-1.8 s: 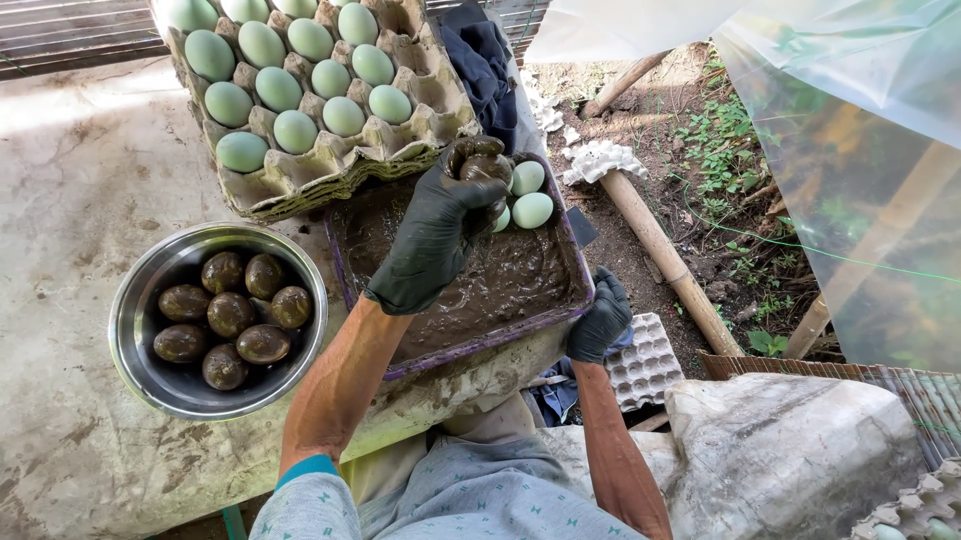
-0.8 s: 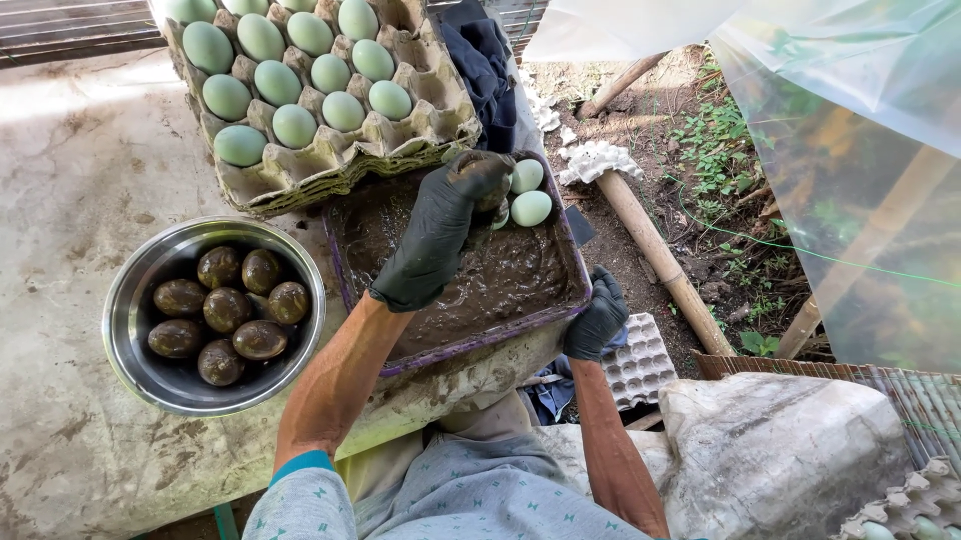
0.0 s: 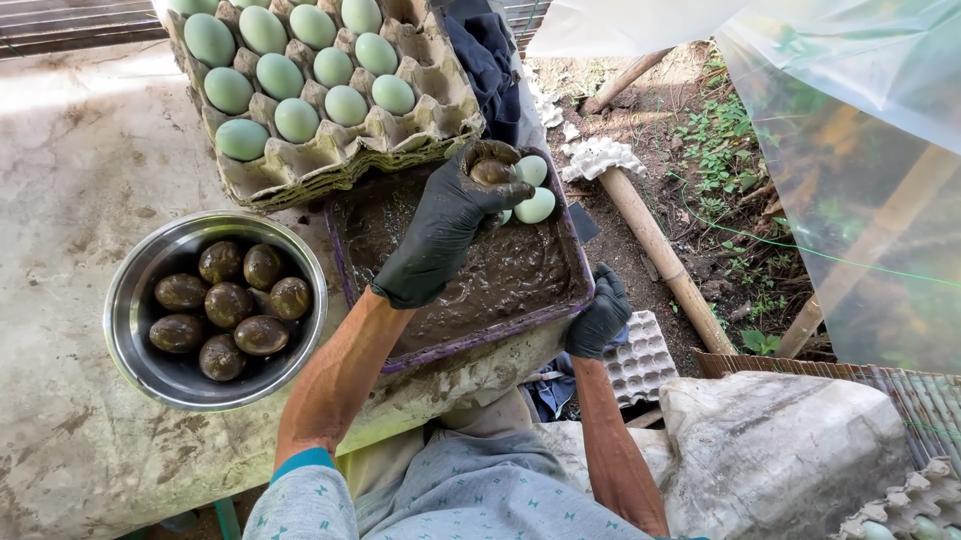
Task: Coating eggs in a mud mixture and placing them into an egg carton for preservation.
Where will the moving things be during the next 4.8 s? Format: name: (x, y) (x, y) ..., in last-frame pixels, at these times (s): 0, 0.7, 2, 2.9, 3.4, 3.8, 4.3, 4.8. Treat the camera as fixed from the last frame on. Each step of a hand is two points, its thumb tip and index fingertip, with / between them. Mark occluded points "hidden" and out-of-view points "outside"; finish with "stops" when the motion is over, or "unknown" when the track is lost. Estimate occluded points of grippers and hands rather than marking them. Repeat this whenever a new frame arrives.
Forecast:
left hand: (541, 184)/(523, 154) (517, 166)/(516, 138) (492, 181)/(511, 142) (470, 138)/(504, 153) (498, 157)/(510, 139) (480, 145)/(505, 149) (516, 187)/(513, 161) (525, 181)/(515, 132)

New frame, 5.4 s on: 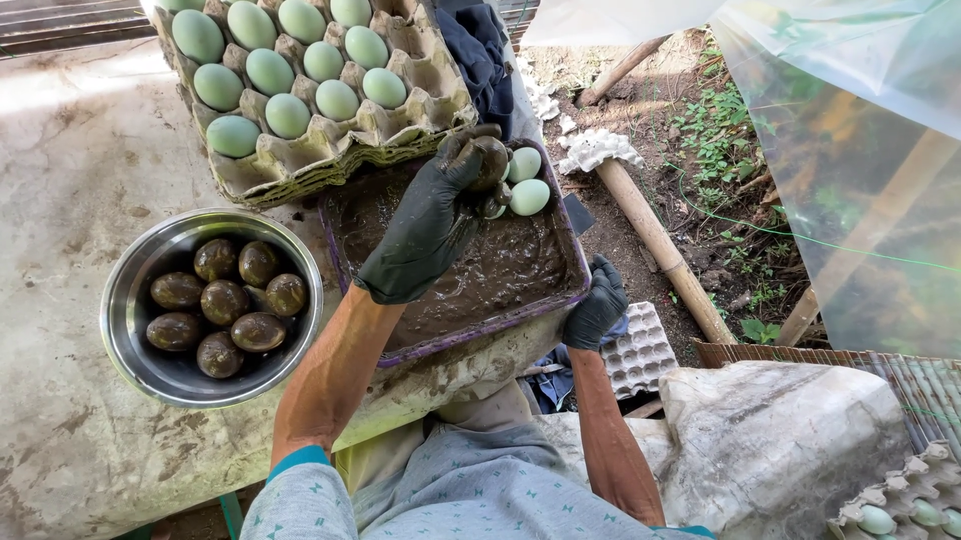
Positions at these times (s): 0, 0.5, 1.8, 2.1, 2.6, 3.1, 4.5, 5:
mud-coated egg: (485, 164) (500, 163) (482, 199) (361, 247) (258, 320) (283, 316) hidden hidden
left hand: (483, 142)/(497, 129) (508, 167)/(507, 124) (477, 168)/(506, 171) (380, 260)/(358, 205) (295, 332)/(263, 296) (299, 330)/(273, 309) (290, 347)/(262, 310) (299, 361)/(274, 312)

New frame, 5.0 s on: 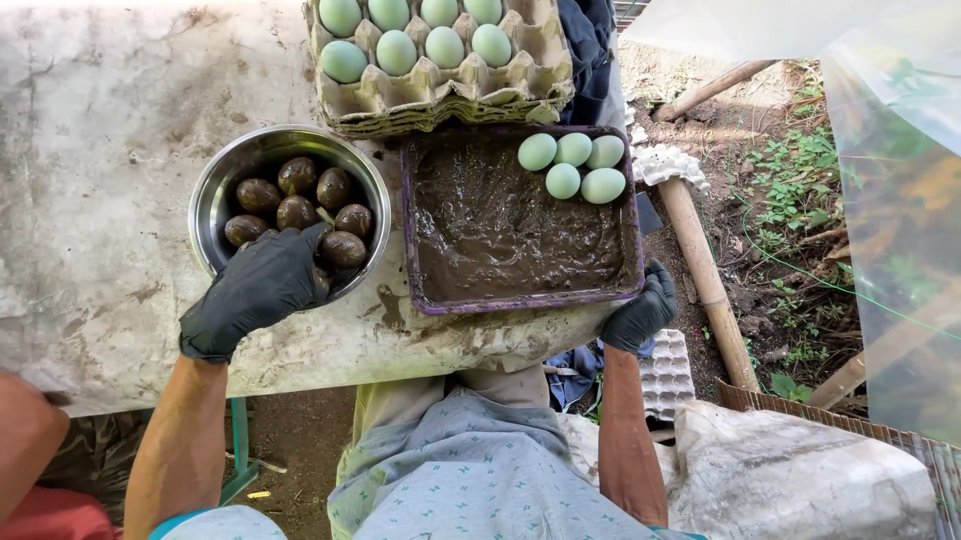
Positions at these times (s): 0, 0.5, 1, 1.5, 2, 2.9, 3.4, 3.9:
mud-coated egg: hidden hidden (341, 249) (317, 231) stops
left hand: (354, 288)/(340, 239) (339, 287)/(336, 214) (359, 253)/(343, 234) (343, 230)/(304, 208) (352, 246)/(316, 221) (349, 261)/(307, 208) (464, 240)/(459, 198) (573, 203)/(584, 179)

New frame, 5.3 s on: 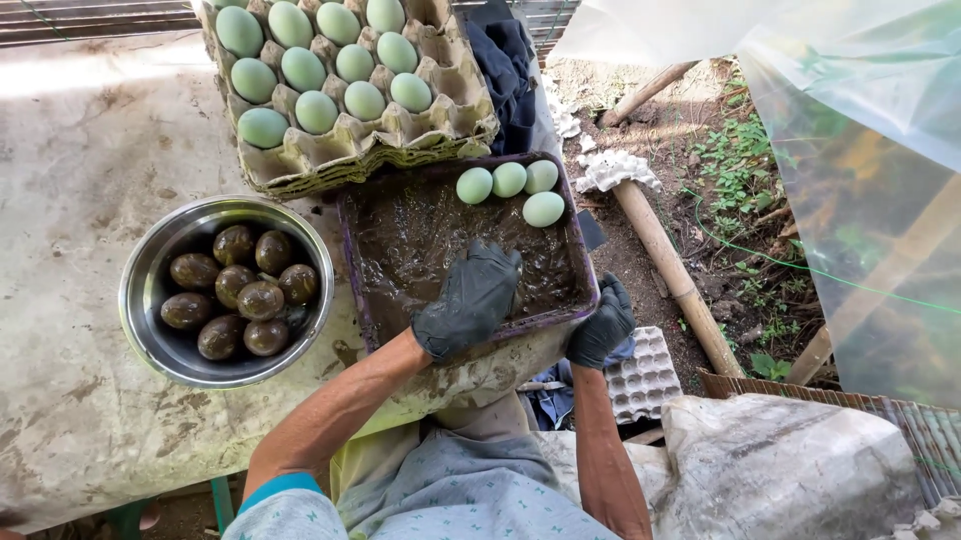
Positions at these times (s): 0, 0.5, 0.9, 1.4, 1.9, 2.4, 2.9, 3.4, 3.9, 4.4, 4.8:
duck egg: hidden (515, 201) (507, 164) (508, 187) (496, 202) (500, 187) (495, 181) (477, 171) (484, 174) (481, 182) (498, 178)
left hand: (514, 296)/(515, 260) (555, 214)/(549, 192) (545, 189)/(533, 130) (518, 164)/(526, 144) (499, 159)/(523, 169) (517, 181)/(533, 155) (516, 178)/(513, 123) (512, 179)/(510, 145) (497, 175)/(504, 117) (488, 154)/(500, 130) (536, 209)/(515, 116)

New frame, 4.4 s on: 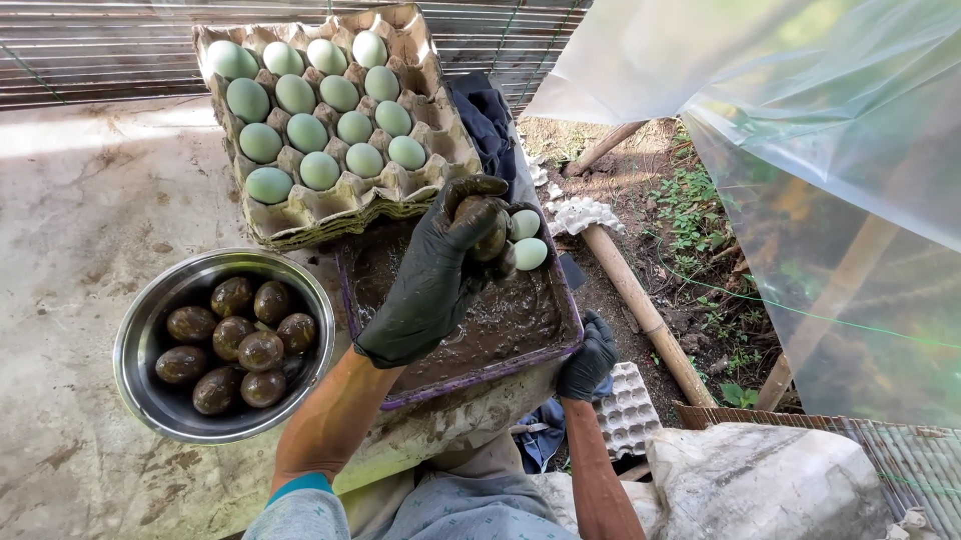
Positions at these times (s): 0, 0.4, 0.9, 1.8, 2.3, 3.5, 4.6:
left hand: (493, 204)/(500, 182) (539, 251)/(515, 171) (490, 214)/(512, 196) (488, 205)/(492, 178) (508, 216)/(504, 191) (518, 227)/(502, 173) (518, 226)/(492, 163)

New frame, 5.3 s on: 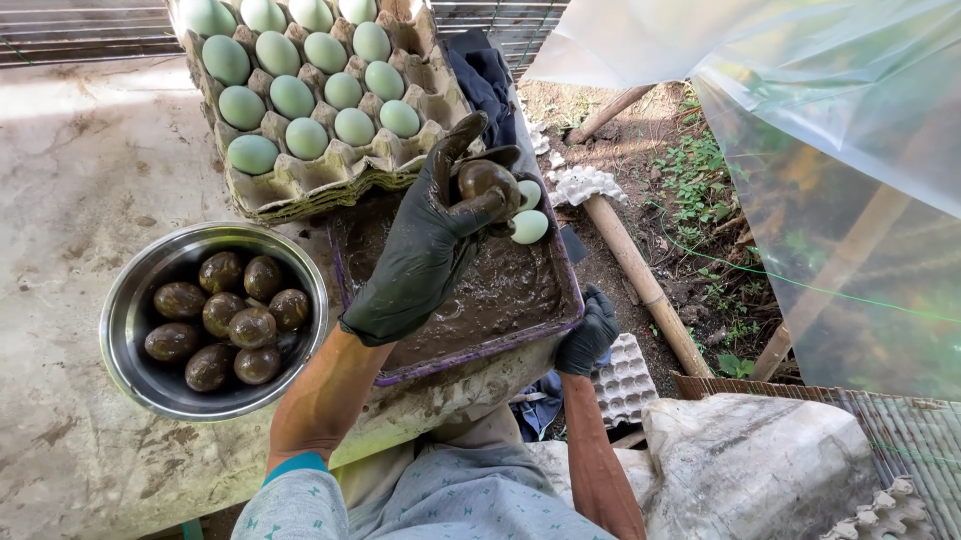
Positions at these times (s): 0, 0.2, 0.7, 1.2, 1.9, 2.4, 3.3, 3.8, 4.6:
duck egg: (488, 187) (486, 189) (503, 207) (498, 211) (507, 233) (504, 219) (532, 250) (518, 244) (498, 249)
left hand: (504, 189)/(488, 120) (511, 197)/(502, 148) (532, 230)/(515, 150) (516, 201)/(521, 181) (539, 223)/(542, 197) (537, 234)/(535, 190) (574, 306)/(575, 225) (552, 261)/(552, 220) (523, 240)/(536, 236)

